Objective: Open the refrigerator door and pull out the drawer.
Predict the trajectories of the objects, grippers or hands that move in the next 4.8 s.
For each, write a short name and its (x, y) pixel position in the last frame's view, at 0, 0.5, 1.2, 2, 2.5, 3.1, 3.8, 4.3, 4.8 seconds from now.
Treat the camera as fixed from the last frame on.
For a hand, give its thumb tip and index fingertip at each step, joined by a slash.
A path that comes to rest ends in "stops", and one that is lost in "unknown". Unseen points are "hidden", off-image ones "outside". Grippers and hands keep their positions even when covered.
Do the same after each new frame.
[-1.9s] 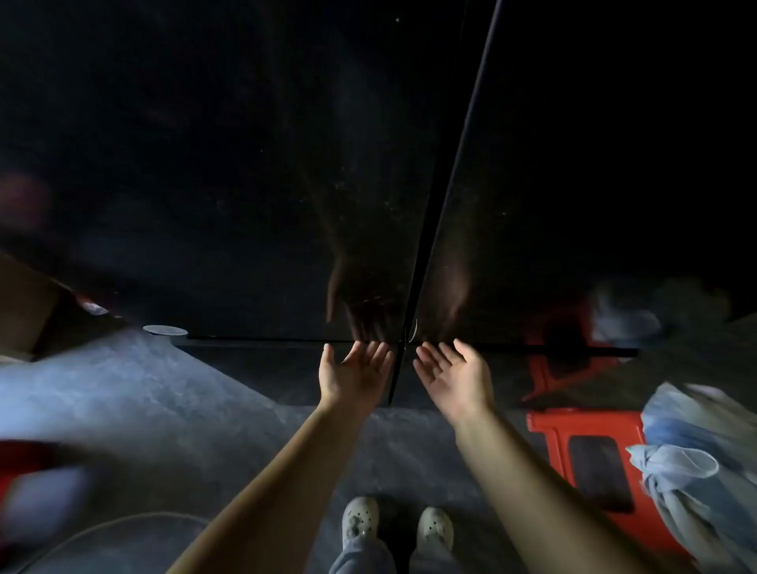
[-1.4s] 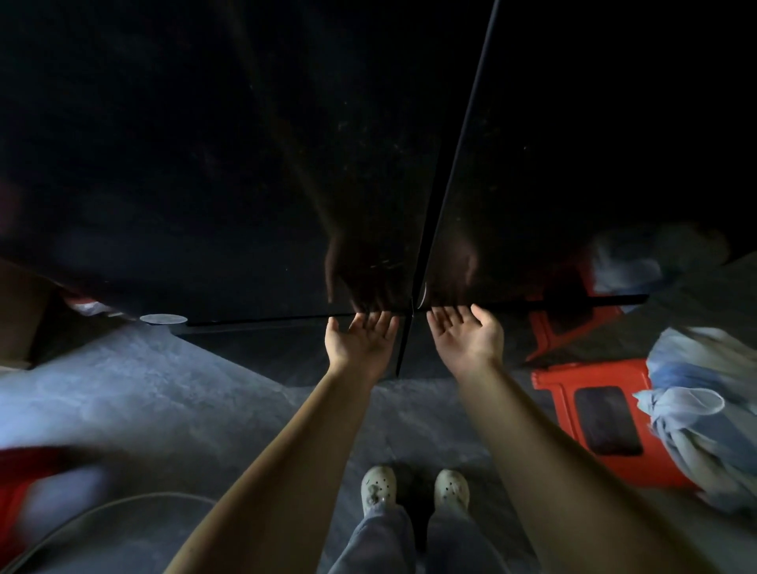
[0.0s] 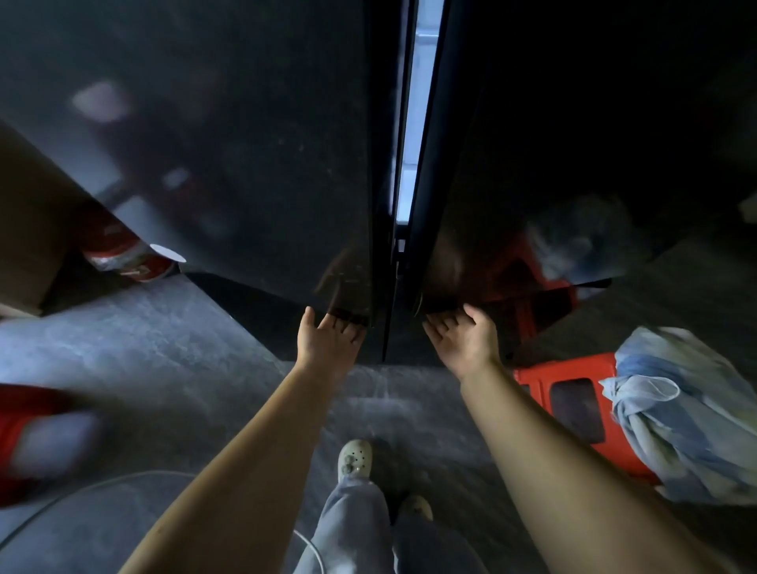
left black refrigerator door: (237, 142) (215, 176) (209, 177) (199, 206) (131, 242) outside outside outside outside
right black refrigerator door: (580, 148) (596, 168) (590, 164) stops
left hand: (316, 307)/(349, 303) (294, 350)/(328, 350) (274, 378)/(314, 367) (221, 437)/(265, 419) (117, 510)/(178, 479) outside/(21, 512) outside (6, 437)/outside (18, 411)/outside
right hand: (461, 304)/(442, 297) (474, 367)/(460, 352) (410, 390)/(408, 378) (297, 400)/(315, 333) (175, 522)/(170, 459) (86, 524)/(53, 464) (41, 439)/outside (73, 387)/(14, 332) (78, 374)/(10, 327)

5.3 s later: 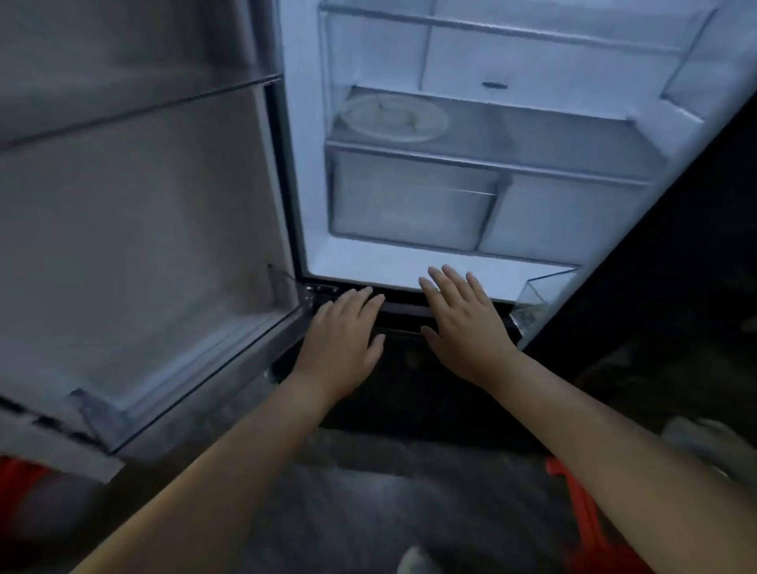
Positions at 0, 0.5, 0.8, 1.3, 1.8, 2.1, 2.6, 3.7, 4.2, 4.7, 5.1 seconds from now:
right black refrigerator door: (662, 249) (662, 249) outside outside outside outside outside outside outside outside (734, 369)
left hand: (379, 340)/(375, 300) (494, 314)/(501, 278) (512, 321)/(525, 287) (552, 360)/(581, 337) (572, 384)/(621, 377) (622, 429)/(681, 431) (752, 510)/outside outside outside outside outside
right hand: (429, 334)/(431, 284) (536, 334)/(544, 284) (561, 356)/(564, 311) (574, 415)/(601, 370) (596, 439)/(626, 397) (639, 483)/(684, 455) outside outside outside outside outside

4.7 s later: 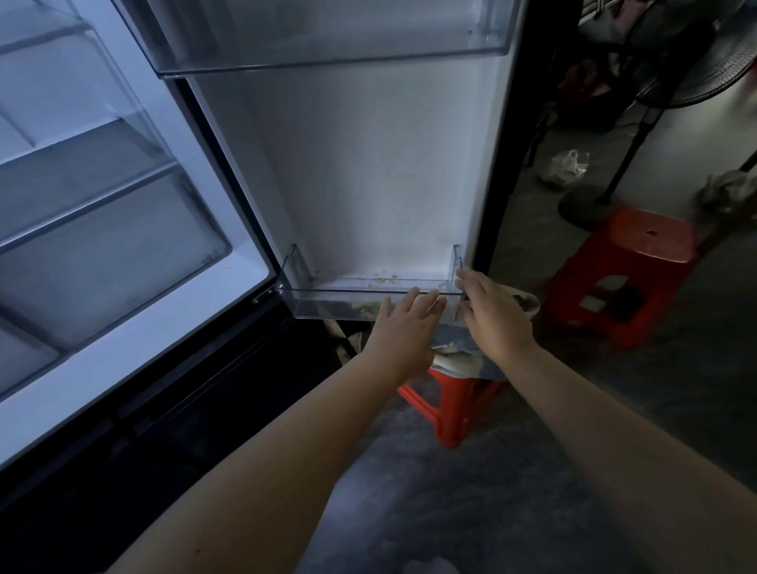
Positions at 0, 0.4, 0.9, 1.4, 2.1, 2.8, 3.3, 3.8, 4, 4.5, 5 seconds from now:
right black refrigerator door: (355, 142) (342, 268) stops
left clear-front refrigerator drawer: (24, 355) (24, 355) (24, 355) (24, 355) (24, 355) outside outside outside outside outside outside
right clear-front refrigerator drawer: (112, 260) (112, 260) (112, 260) (112, 260) (112, 260) (111, 252) (111, 262) (112, 277) (106, 280) (103, 296) (95, 304)
left hand: (430, 338)/(444, 290) (354, 336)/(356, 284) (40, 337)/outside outside outside outside outside outside outside outside outside
right hand: (462, 307)/(457, 281) (392, 313)/(384, 279) (139, 313)/(109, 273) (13, 292)/outside (29, 262)/(22, 261) (61, 251)/(50, 266) (67, 268)/(52, 282) (75, 287)/(59, 300) (75, 293)/(59, 304) (83, 311)/(64, 319) (87, 328)/(72, 329)

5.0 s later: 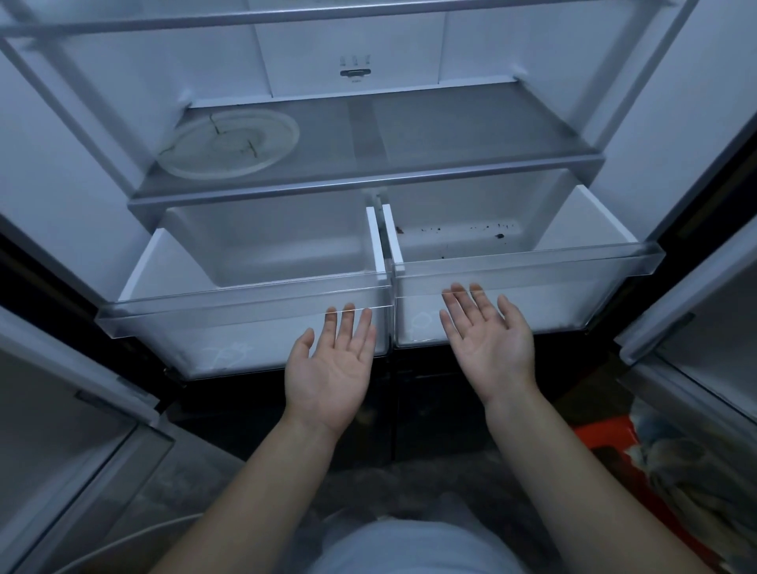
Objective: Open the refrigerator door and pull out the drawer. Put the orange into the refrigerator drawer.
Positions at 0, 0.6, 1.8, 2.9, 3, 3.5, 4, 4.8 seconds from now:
left hand: (325, 325)/(346, 304) (339, 315)/(359, 309) (360, 297)/(339, 286) outside unknown
right hand: (491, 298)/(465, 285) (484, 299)/(471, 300) (442, 284)/(460, 271) outside outside unknown

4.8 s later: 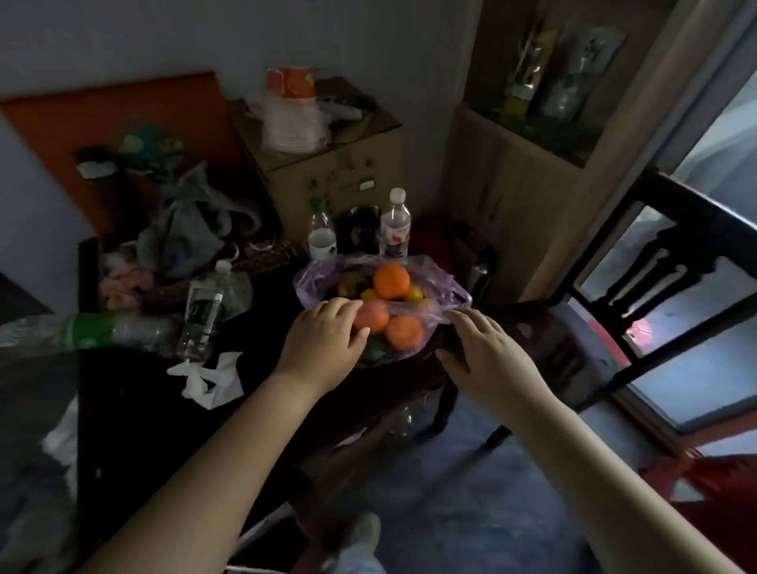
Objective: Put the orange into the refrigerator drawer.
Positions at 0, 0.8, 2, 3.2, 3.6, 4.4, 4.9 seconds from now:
orange: (371, 316) (371, 310) (383, 284) outside hidden hidden hidden
orange: (392, 281) (385, 275) (424, 275) outside hidden hidden hidden
left hand: (368, 326)/(357, 303) (369, 299)/(368, 284) (390, 306)/(381, 261) outside unknown
right hand: (438, 353)/(445, 311) (383, 287)/(384, 260) (413, 296)/(428, 244) outside unknown

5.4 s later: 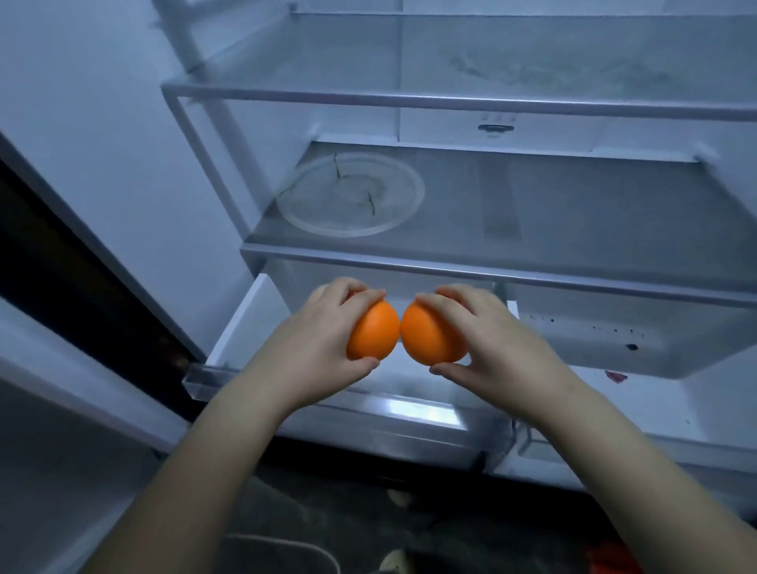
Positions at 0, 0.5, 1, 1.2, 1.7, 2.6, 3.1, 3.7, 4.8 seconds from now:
orange: (370, 330) (353, 344) (350, 349) (350, 349) (346, 350) hidden hidden hidden hidden
orange: (433, 333) (412, 339) (389, 356) (387, 358) (387, 355) (401, 489) hidden hidden hidden
left hand: (379, 356)/(385, 284) (358, 364)/(364, 314) (354, 362)/(358, 323) (355, 361)/(359, 324) (364, 344)/(355, 299) (288, 560)/(225, 390) unknown
right hand: (429, 365)/(418, 290) (413, 358)/(398, 306) (398, 371)/(386, 331) (395, 367)/(383, 330) (382, 360)/(375, 316) (338, 455)/(310, 349) unknown

